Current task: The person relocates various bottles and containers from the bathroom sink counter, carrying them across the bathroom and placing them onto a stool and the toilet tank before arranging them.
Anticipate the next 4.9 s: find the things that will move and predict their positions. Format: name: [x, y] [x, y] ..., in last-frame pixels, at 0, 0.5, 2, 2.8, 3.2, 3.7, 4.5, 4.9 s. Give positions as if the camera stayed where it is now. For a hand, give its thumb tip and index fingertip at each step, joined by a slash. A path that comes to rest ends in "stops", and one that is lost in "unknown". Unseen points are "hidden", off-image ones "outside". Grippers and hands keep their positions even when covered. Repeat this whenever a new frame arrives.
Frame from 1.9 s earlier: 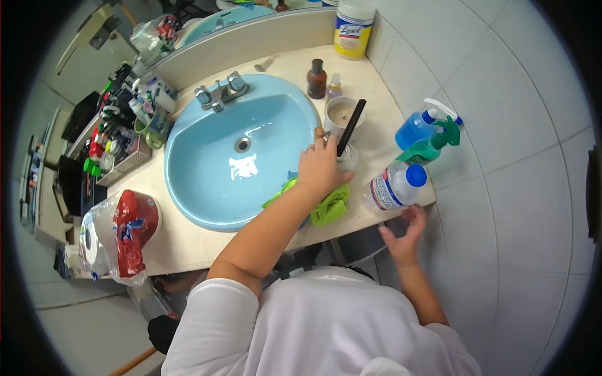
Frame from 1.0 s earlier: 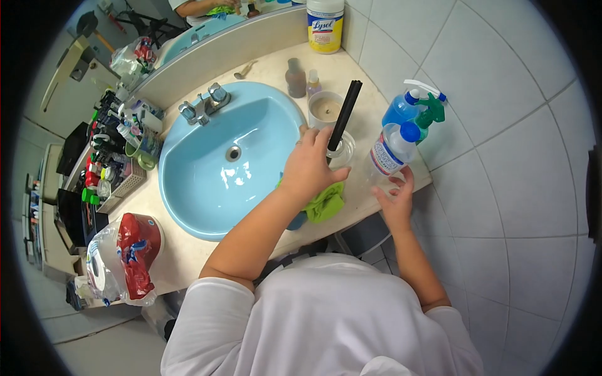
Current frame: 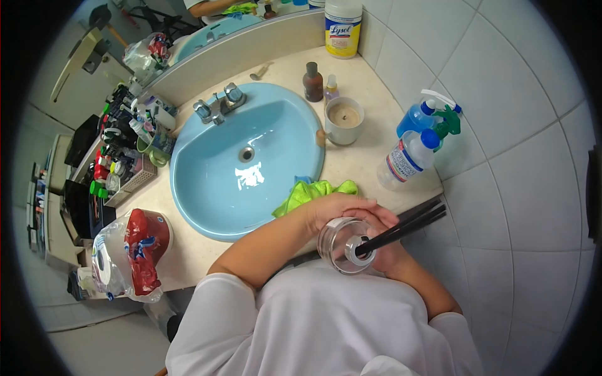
glass reed diffuser with black sticks: [346, 245] [362, 239] [408, 245] [408, 245] [412, 243] [410, 241] [416, 248] [420, 256]
brown bottle with black cap: [313, 84] [313, 84] [299, 98] [357, 151] [356, 152] [355, 155] [332, 147] [331, 145]
left hand: [375, 196]/[391, 218] [352, 191]/[374, 210] [298, 76]/[299, 78] [366, 154]/[366, 150] [365, 152]/[365, 143] [360, 174]/[357, 142] [341, 166]/[339, 138] [342, 160]/[334, 136]
right hand: [363, 231]/[349, 203] [378, 226]/[364, 205] [430, 239]/[423, 225] [433, 240]/[423, 224] [437, 238]/[426, 223] [433, 236]/[424, 221] [439, 247]/[433, 233] [441, 255]/[436, 241]

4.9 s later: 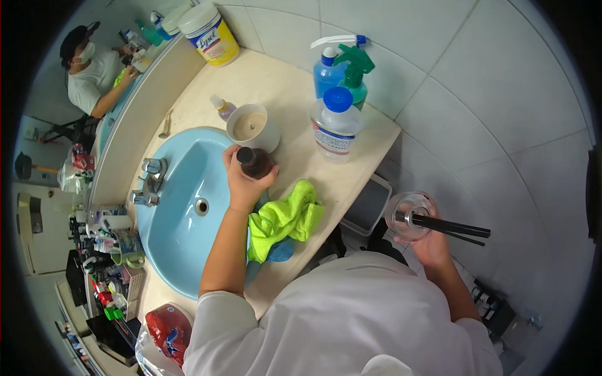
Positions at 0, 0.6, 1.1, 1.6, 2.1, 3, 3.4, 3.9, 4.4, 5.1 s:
glass reed diffuser with black sticks: [410, 215] [429, 232] [488, 301] [480, 357] outside outside outside outside outside outside
brown bottle with black cap: [255, 163] [220, 234] [467, 301] [527, 310] [533, 323] [524, 355] [516, 369] outside outside outside
white candle mug with wooden handle: [253, 129] [223, 173] [495, 255] [532, 298] [533, 327] [523, 357] [515, 372] outside outside outside
left hand: [275, 169]/[253, 151] [243, 229]/[199, 204] [463, 314]/[480, 275] [520, 321]/[532, 297] [525, 330]/[535, 322] [518, 357]/[525, 355] [511, 371]/[516, 370] outside outside outside
right hand: [432, 205]/[420, 190] [444, 229]/[438, 209] [497, 305]/[494, 292] [483, 365]/[482, 357] outside outside outside outside outside outside

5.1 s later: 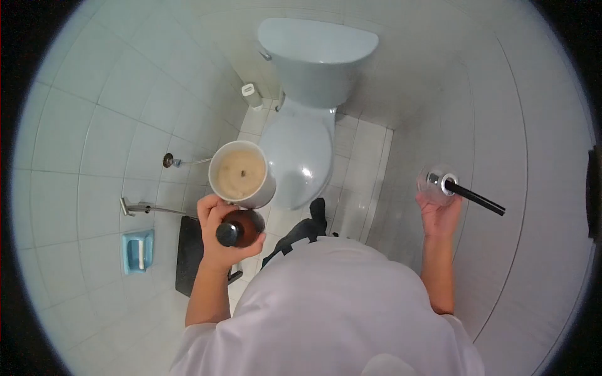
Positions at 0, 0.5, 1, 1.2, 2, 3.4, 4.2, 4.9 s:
glass reed diffuser with black sticks: [438, 185] [419, 100] [409, 53] [408, 53] [407, 43] [339, 31] [333, 31] [333, 30]
brown bottle with black cap: [240, 228] [298, 60] [306, 31] [300, 26] [304, 13] [307, 30] stops
white candle mug with wooden handle: [242, 175] [295, 38] [291, 20] [280, 19] [279, 14] stops
left hand: [260, 231]/[236, 205] [311, 67]/[290, 50] [316, 33]/[298, 27] [310, 27]/[292, 23] [315, 15]/[294, 14] [318, 33]/[297, 26] [293, 98]/[269, 91] [236, 204]/[232, 208]
right hand: [456, 183]/[443, 171] [432, 91]/[417, 88] [419, 42]/[406, 43] [416, 41]/[403, 45] [416, 31]/[404, 34] [345, 18]/[340, 22] [335, 17]/[334, 24] [336, 16]/[333, 22]

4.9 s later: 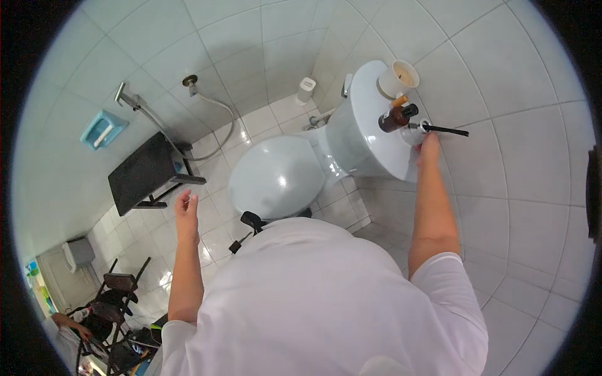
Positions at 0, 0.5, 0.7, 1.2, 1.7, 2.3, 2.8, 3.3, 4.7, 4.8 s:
white candle mug with wooden handle: [398, 80] [398, 80] [398, 80] [398, 80] [395, 81] [388, 77] [388, 76] [382, 80] [392, 73] [392, 73]
left hand: [194, 193]/[190, 188] [196, 203]/[194, 198] [228, 194]/[222, 185] [350, 131]/[348, 114] [337, 165]/[333, 150] [261, 199]/[255, 191] stops
right hand: [431, 128]/[423, 127] [414, 127]/[428, 123] [404, 124]/[429, 119] [408, 128]/[434, 122] [394, 68]/[410, 58] [399, 82]/[383, 55] [399, 82]/[382, 51] [402, 86]/[377, 63] [408, 107]/[407, 90] [409, 116]/[407, 102]

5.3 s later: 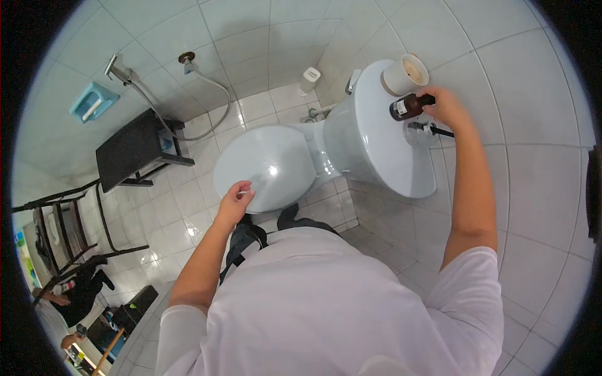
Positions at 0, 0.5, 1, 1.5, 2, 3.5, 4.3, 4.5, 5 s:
brown bottle with black cap: [409, 106] [420, 101] [419, 103] [422, 103] [422, 103] [422, 103] [422, 103] [422, 103] hidden
left hand: [254, 190]/[249, 181] [247, 192]/[243, 184] [255, 186]/[252, 178] [246, 190]/[243, 182] [240, 192]/[236, 184] [380, 90]/[379, 71] [291, 206]/[302, 190] [207, 237]/[209, 222] [169, 290]/[183, 292]
right hand: [425, 108]/[420, 94] [435, 91]/[440, 85] [426, 94]/[436, 94] [418, 141]/[437, 137] [413, 142]/[434, 138] [353, 93]/[353, 81] [337, 217]/[338, 210] [292, 206]/[294, 200] [169, 197]/[173, 190]

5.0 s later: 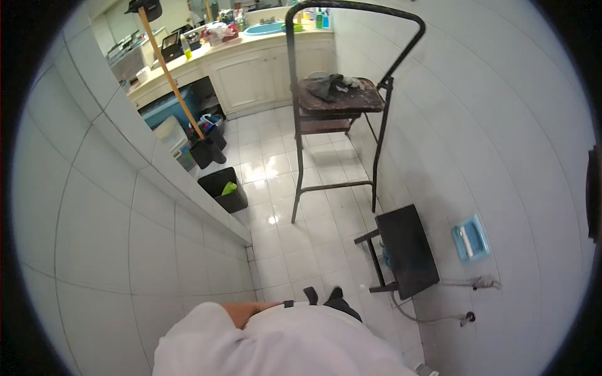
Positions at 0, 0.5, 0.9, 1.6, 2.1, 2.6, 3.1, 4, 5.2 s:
clear alcohol bottle with blue cap: hidden hidden hidden [310, 14] [310, 14] [310, 14] [310, 14] [310, 15] [253, 17]
left hand: [281, 301]/[270, 304] [274, 275]/[273, 286] [243, 227]/[240, 228] [223, 162]/[221, 164] [202, 153]/[203, 155] [240, 89]/[242, 89] [215, 117]/[213, 121] [276, 17]/[279, 16] [258, 15]/[250, 15]
right hand: [377, 322]/[379, 320] [367, 263]/[367, 262] [321, 171]/[324, 170] [317, 181]/[322, 183] [307, 155]/[313, 160] [285, 88]/[287, 92] [289, 38]/[292, 38] [309, 17]/[317, 14] [314, 18]/[321, 14]

